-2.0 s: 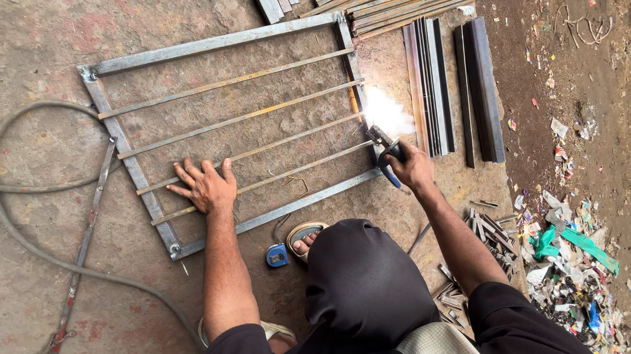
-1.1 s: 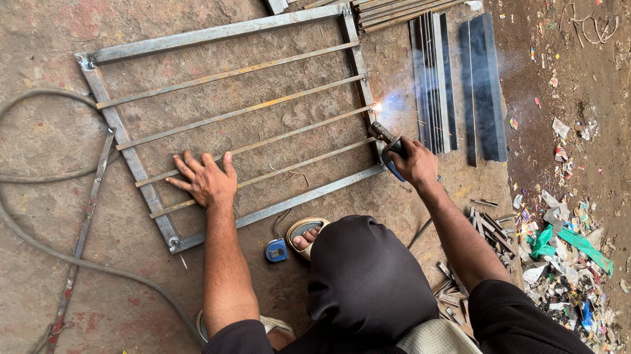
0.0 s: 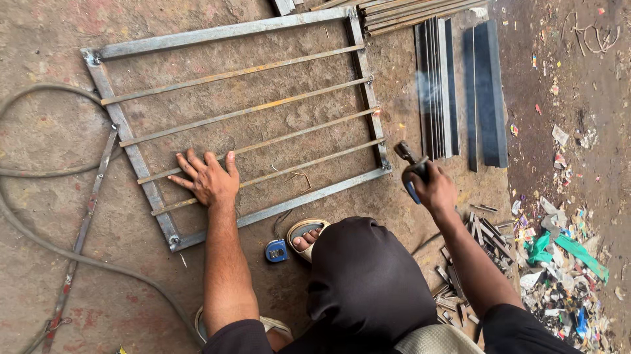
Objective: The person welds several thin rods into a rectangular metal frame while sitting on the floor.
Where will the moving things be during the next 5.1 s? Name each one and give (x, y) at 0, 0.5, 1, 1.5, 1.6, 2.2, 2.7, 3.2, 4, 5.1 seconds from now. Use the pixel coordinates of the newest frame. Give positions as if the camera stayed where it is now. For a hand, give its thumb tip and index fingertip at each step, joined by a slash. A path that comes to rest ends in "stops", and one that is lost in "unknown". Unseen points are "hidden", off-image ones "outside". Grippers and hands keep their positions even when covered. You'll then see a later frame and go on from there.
blue and black welding electrode holder: (414, 169) (434, 191) hidden hidden hidden hidden hidden hidden hidden hidden
blue tape measure: (276, 252) (276, 252) (278, 252) (279, 253) (246, 215) (161, 275) (159, 216) (175, 202) (148, 173) (149, 174)
left hand: (232, 155)/(213, 161) (231, 149)/(210, 152) (213, 161)/(197, 163) (215, 165)/(198, 164) (218, 162)/(202, 162) (235, 152)/(216, 147) (236, 171)/(212, 162) (245, 168)/(222, 155) (238, 175)/(220, 163) (241, 172)/(222, 165)
right hand: (412, 176)/(427, 162) (426, 195)/(442, 187) (285, 270)/(274, 262) (286, 253)/(273, 242) (253, 228)/(244, 210) (178, 268)/(172, 279) (165, 200)/(166, 211) (197, 184)/(188, 185) (159, 170)/(164, 169) (160, 170)/(165, 169)

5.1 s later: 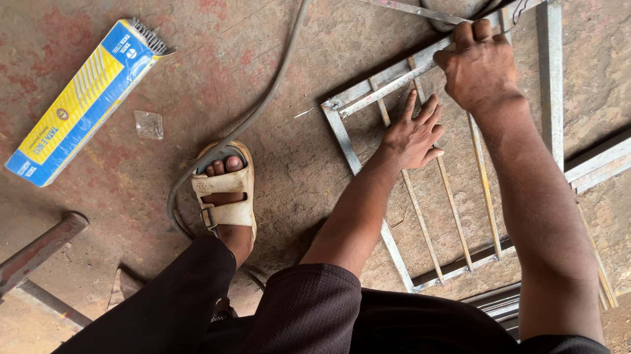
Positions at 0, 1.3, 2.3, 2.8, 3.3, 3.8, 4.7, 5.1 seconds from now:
blue tape measure: (452, 53) (514, 27) (445, 54) (446, 57) (510, 16) (489, 17) stops
left hand: (440, 153)/(433, 121) (442, 150)/(436, 119) (443, 149)/(430, 120) (443, 149)/(427, 122) (442, 149)/(429, 122) (441, 161)/(435, 119) (439, 164)/(444, 111) (439, 155)/(431, 120)
right hand: (456, 67)/(446, 65) (514, 42)/(491, 41) (442, 67)/(441, 64) (441, 68)/(444, 66) (511, 27)/(507, 19) (498, 40)/(492, 30) (490, 41)/(478, 30) (493, 41)/(480, 30)

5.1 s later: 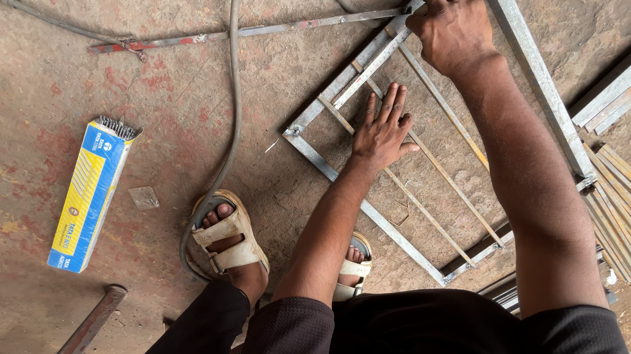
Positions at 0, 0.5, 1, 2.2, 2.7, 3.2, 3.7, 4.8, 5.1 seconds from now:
blue tape measure: (420, 13) (417, 13) (415, 15) (453, 66) (402, 202) (371, 281) stops
left hand: (417, 149)/(401, 117) (418, 148)/(404, 113) (415, 149)/(404, 113) (407, 150)/(393, 115) (401, 153)/(387, 124) (401, 157)/(385, 125) (405, 141)/(387, 121) (407, 129)/(389, 107) (407, 139)/(390, 113)
right hand: (429, 32)/(415, 26) (424, 27)/(413, 28) (421, 29)/(414, 30) (452, 102)/(443, 74) (382, 301)/(384, 288) (415, 310)/(431, 309) (397, 322)/(428, 341) (504, 318)/(489, 309) (593, 314)/(584, 298)

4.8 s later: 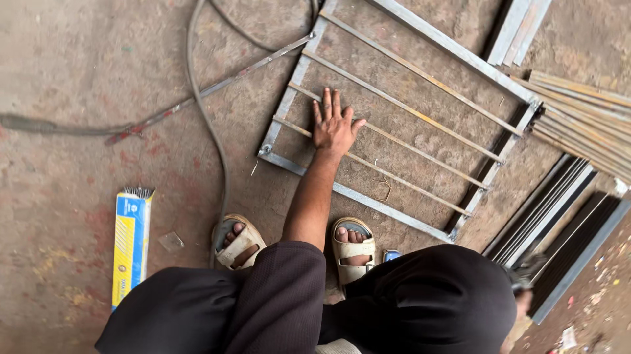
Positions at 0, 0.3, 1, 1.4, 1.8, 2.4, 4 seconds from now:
blue and black welding electrode holder: (523, 275) (565, 215) (335, 81) (316, 56) (318, 51) (318, 56) (297, 74)
left hand: (364, 118)/(348, 110) (367, 125)/(350, 113) (367, 125)/(351, 114) (367, 129)/(356, 99) (364, 130)/(352, 104) stops
right hand: (532, 249)/(521, 248) (582, 201)/(573, 192) (365, 116)/(368, 84) (353, 115)/(344, 80) (351, 115)/(349, 79) (350, 115)/(351, 82) (334, 129)/(329, 103)

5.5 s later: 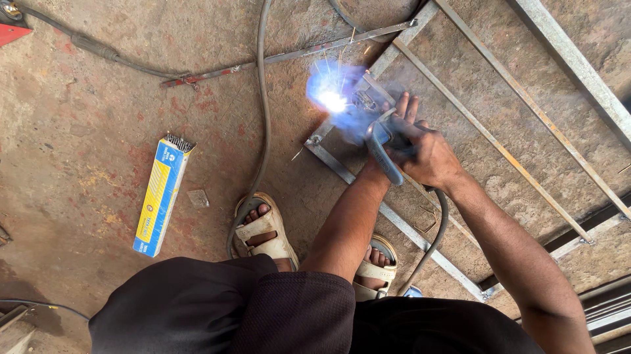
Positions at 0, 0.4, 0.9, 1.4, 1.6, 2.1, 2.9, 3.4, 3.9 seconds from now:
blue and black welding electrode holder: (388, 138) (388, 137) (400, 131) (622, 265) (545, 291) (520, 284) (516, 278) (515, 269) (515, 266)
left hand: (425, 134)/(423, 112) (418, 129)/(414, 106) (429, 138)/(421, 112) (444, 116)/(425, 95) (452, 111)/(433, 92) (451, 114)/(431, 96) (489, 170)/(478, 158) stops
right hand: (395, 159)/(390, 130) (396, 157)/(395, 117) (413, 153)/(420, 114) (600, 290)/(626, 272) (526, 316)/(555, 299) (507, 307)/(534, 291) (507, 302)/(527, 285) (506, 295)/(524, 275) (505, 293)/(523, 273)

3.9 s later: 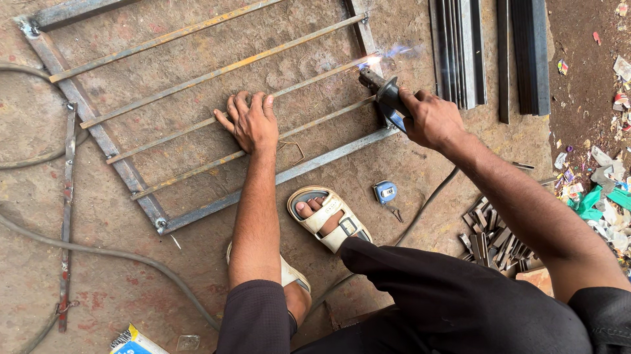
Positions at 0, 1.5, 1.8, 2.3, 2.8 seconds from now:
blue and black welding electrode holder: (389, 97) (393, 100) (394, 101) (436, 107) (438, 157)
left hand: (270, 98)/(262, 96) (268, 97)/(259, 96) (268, 96)/(258, 94) (264, 94)/(255, 93) (213, 91)/(194, 72)
right hand: (412, 119)/(402, 91) (409, 109)/(402, 96) (391, 110)/(392, 88) (448, 133)/(454, 100) (435, 173)/(454, 154)

